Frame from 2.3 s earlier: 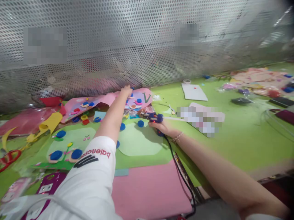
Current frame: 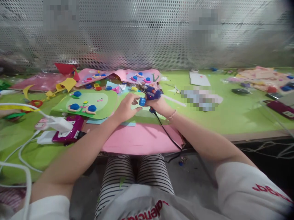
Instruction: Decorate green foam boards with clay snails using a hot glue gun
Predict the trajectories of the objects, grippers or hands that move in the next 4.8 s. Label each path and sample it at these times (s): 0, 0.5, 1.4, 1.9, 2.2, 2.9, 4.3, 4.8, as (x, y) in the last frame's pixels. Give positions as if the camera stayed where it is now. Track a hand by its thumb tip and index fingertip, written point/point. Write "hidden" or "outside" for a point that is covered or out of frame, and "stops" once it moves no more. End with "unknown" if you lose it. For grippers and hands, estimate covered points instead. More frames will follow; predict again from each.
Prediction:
dark blue hot glue gun: (153, 94) (151, 95) (151, 94) (151, 94) (151, 93) (160, 86) (155, 93) (154, 94)
blue clay snail shell: (142, 102) (141, 105) (140, 105) (142, 106) (142, 104) (138, 100) (131, 97) (131, 97)
left hand: (140, 106)/(140, 99) (144, 108)/(142, 103) (144, 109)/(142, 103) (144, 109)/(142, 104) (143, 107)/(142, 102) (141, 104)/(138, 97) (135, 101)/(130, 94) (135, 101)/(131, 95)
right hand: (144, 103)/(147, 102) (145, 104)/(146, 104) (144, 105)/(146, 103) (147, 105)/(148, 103) (147, 103)/(147, 102) (150, 94)/(153, 93) (145, 99)/(148, 104) (145, 99)/(148, 105)

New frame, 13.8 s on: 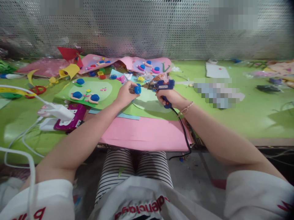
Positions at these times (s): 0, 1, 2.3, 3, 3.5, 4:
dark blue hot glue gun: (164, 85) (173, 78) (173, 76) (174, 76) (173, 77) (176, 73)
blue clay snail shell: (138, 90) (138, 87) (158, 102) stops
left hand: (139, 96)/(136, 88) (140, 93)/(137, 87) (160, 105)/(155, 100) (151, 105)/(157, 100) (148, 108)/(158, 101) (147, 100)/(152, 96)
right hand: (157, 96)/(161, 98) (163, 85)/(165, 86) (165, 79)/(165, 82) (164, 79)/(166, 82) (164, 80)/(165, 83) (168, 77)/(170, 79)

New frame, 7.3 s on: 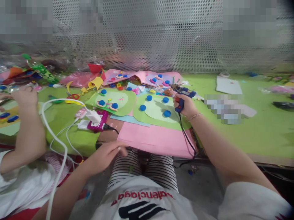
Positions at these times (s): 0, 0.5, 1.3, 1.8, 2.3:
left hand: (119, 151)/(127, 152) (161, 120)/(162, 112) (165, 121)/(169, 113) (166, 125)/(169, 115) (166, 124)/(168, 113)

